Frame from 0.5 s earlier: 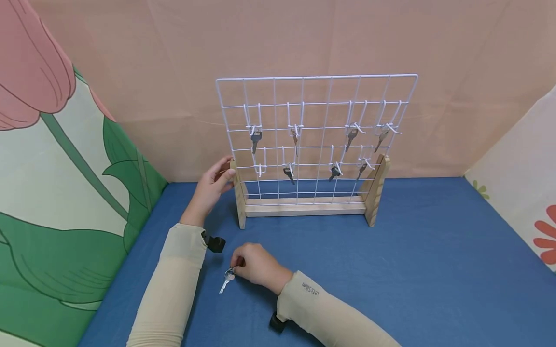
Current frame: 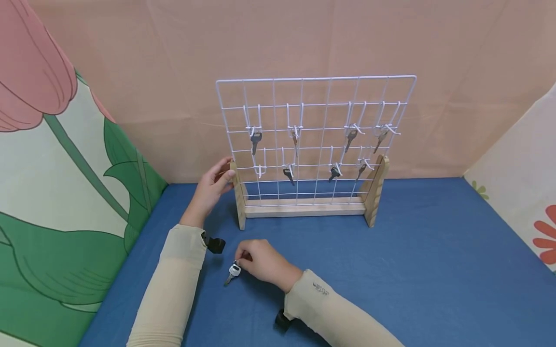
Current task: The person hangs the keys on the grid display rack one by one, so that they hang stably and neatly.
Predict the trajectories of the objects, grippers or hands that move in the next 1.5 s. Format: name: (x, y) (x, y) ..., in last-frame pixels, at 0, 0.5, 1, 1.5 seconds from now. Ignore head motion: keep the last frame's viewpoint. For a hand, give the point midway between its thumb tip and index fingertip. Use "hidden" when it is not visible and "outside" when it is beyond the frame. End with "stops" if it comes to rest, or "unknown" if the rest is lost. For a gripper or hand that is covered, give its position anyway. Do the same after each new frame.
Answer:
silver key on a ring: (233, 273) (246, 229) (256, 196) (256, 184)
right hand: (233, 262) (241, 225) (256, 188) (256, 178)

